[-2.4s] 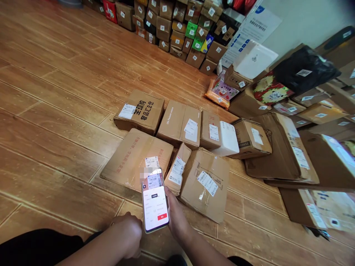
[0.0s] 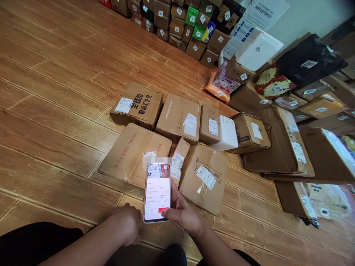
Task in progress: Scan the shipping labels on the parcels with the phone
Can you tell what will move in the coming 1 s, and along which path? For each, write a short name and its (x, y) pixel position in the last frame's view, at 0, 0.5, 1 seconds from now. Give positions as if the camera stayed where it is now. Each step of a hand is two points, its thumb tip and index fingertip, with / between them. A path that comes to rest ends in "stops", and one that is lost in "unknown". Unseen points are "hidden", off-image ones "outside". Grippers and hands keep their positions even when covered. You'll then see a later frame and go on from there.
smartphone with lit screen: (158, 192) (170, 191) (180, 185)
right hand: (161, 216)/(158, 180) (171, 210)/(171, 175) (180, 201)/(185, 171)

